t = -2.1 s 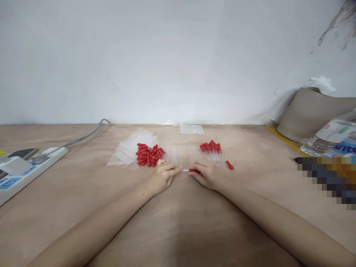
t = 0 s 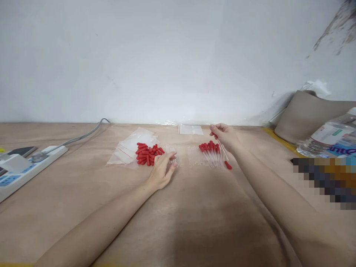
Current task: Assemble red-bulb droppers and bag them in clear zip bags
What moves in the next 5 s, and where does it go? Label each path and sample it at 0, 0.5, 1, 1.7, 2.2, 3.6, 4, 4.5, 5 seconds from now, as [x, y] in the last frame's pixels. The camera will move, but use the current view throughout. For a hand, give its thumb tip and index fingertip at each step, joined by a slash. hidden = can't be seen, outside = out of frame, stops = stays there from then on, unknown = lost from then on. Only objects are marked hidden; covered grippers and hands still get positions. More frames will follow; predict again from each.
red rubber bulb: [228, 165] [228, 165] [228, 165] [230, 156] [193, 163] [192, 172] [191, 173] [193, 163] [217, 134]
clear dropper tube: hidden hidden hidden hidden [180, 160] [184, 172] [182, 173] [185, 168] [214, 149]
left hand: [175, 164]/[177, 153] [178, 166]/[181, 162] [177, 159]/[176, 156] [186, 151]/[182, 150] [177, 163]/[177, 161] [179, 173]/[181, 172] [181, 173]/[183, 173] [181, 171]/[184, 167] [180, 169]/[183, 160]
right hand: [209, 126]/[210, 132] [202, 138]/[206, 140] [223, 155]/[232, 157] [229, 163]/[233, 161] [193, 165]/[190, 163] [190, 174]/[189, 175] [188, 176]/[186, 175] [188, 166]/[187, 162] [208, 132]/[213, 135]

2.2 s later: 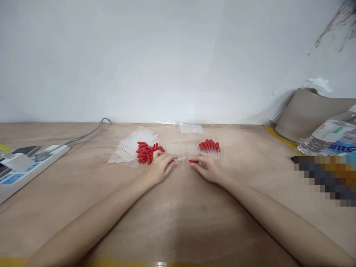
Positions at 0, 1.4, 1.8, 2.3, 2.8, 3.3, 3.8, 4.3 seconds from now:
red rubber bulb: [193, 161] [192, 170] [191, 171] [194, 161] [217, 132] hidden hidden hidden
clear dropper tube: [180, 159] [184, 170] [183, 172] [185, 166] [214, 148] hidden hidden hidden
left hand: [177, 162]/[177, 159] [179, 171]/[182, 170] [181, 171]/[183, 171] [182, 169]/[184, 166] [181, 168]/[183, 158] [180, 167]/[182, 162] [170, 160]/[167, 160] [157, 142]/[155, 141]
right hand: [194, 163]/[190, 162] [190, 172]/[189, 173] [188, 174]/[187, 173] [188, 164]/[187, 160] [208, 131]/[213, 133] [203, 138]/[207, 137] [222, 153]/[228, 157] unknown

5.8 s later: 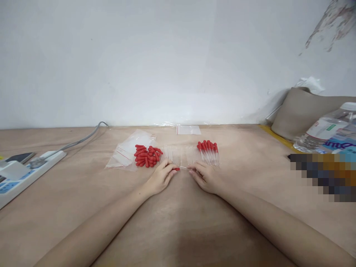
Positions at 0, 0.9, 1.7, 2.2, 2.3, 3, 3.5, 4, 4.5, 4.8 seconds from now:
red rubber bulb: [176, 169] [178, 175] [179, 175] [221, 142] [221, 146] stops
clear dropper tube: [185, 168] [186, 174] [184, 176] [226, 148] [226, 153] [224, 154] [224, 155] stops
red rubber bulb: hidden hidden hidden hidden hidden hidden hidden [159, 147] [173, 164] [174, 165]
clear dropper tube: hidden hidden hidden hidden hidden hidden hidden [225, 152] [187, 163] [185, 165]
left hand: [175, 170]/[180, 169] [180, 176]/[183, 177] [181, 178]/[182, 174] [171, 168]/[171, 159] [171, 168]/[171, 159] [164, 160]/[161, 153] [164, 150]/[160, 150] [162, 148]/[163, 145] [175, 165]/[177, 164] [174, 165]/[175, 165]
right hand: [192, 172]/[186, 169] [191, 174]/[185, 174] [187, 175]/[186, 182] [222, 149]/[225, 150] [223, 152]/[225, 154] [218, 155]/[223, 159] [218, 153]/[225, 156] [222, 149]/[226, 151] [195, 165]/[190, 165] [193, 168]/[189, 169]

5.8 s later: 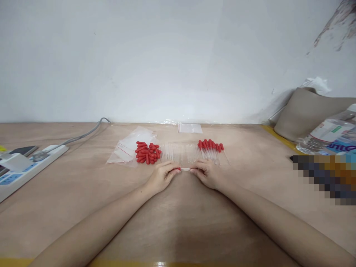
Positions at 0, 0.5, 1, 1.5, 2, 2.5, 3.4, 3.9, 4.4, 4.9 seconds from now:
red rubber bulb: [177, 170] [179, 173] [178, 173] [178, 174] [177, 173] [188, 155] [225, 146] stops
clear dropper tube: [186, 169] [187, 172] [186, 173] [187, 174] [186, 173] [199, 158] [230, 156] hidden hidden hidden
left hand: [179, 170]/[182, 170] [181, 176]/[182, 175] [181, 176]/[184, 174] [181, 175]/[183, 176] [181, 175]/[181, 179] [178, 173]/[177, 159] [178, 176]/[181, 172] [179, 176]/[181, 173] [179, 176]/[181, 173] [162, 152]/[159, 149]
right hand: [192, 170]/[191, 172] [192, 172]/[194, 175] [189, 173]/[193, 179] [193, 174]/[191, 174] [196, 174]/[187, 175] [203, 159]/[202, 159] [228, 151]/[228, 151] [222, 154]/[220, 154] [219, 156]/[221, 161] [218, 150]/[220, 155]

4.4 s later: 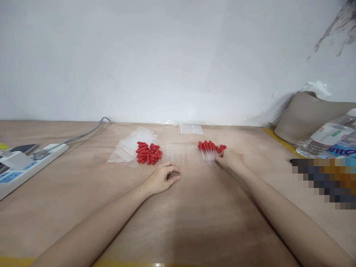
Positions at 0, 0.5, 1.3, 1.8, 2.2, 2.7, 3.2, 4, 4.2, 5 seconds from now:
red rubber bulb: hidden hidden [165, 149] [176, 163] [176, 164] [180, 171] [181, 175] [180, 172] [192, 165] [224, 145]
clear dropper tube: hidden hidden [191, 160] [188, 163] [187, 166] [187, 170] [188, 174] [186, 173] [196, 168] [228, 155]
left hand: [179, 177]/[181, 174] [163, 152]/[160, 150] [167, 154]/[170, 150] [178, 165]/[180, 163] [179, 166]/[181, 164] [181, 172]/[185, 173] [183, 177]/[185, 178] [181, 175]/[185, 171] [178, 170]/[180, 157] [178, 172]/[182, 167]
right hand: [220, 158]/[221, 162] [219, 151]/[221, 157] [198, 164]/[194, 162] [196, 167]/[189, 164] [193, 169]/[189, 168] [194, 171]/[189, 170] [195, 175]/[192, 175] [189, 175]/[192, 183] unknown

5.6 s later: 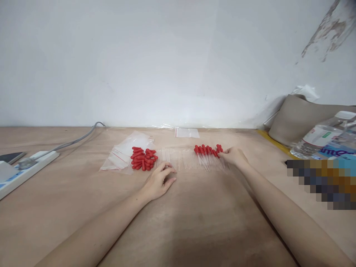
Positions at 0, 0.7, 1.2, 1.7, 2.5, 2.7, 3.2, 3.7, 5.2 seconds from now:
clear dropper tube: hidden hidden hidden hidden hidden hidden [189, 162] [188, 165] [183, 178]
left hand: [174, 178]/[178, 173] [174, 178]/[178, 173] [174, 178]/[178, 174] [174, 178]/[178, 174] [157, 157]/[155, 158] [155, 157]/[154, 156] [156, 154]/[154, 157] [170, 178]/[177, 175] [178, 180]/[180, 180]
right hand: [219, 154]/[223, 158] [213, 158]/[219, 162] [218, 156]/[225, 161] [216, 155]/[222, 160] [212, 154]/[216, 160] [202, 158]/[204, 160] [194, 169]/[192, 168] [194, 168]/[191, 168] [188, 178]/[185, 180]

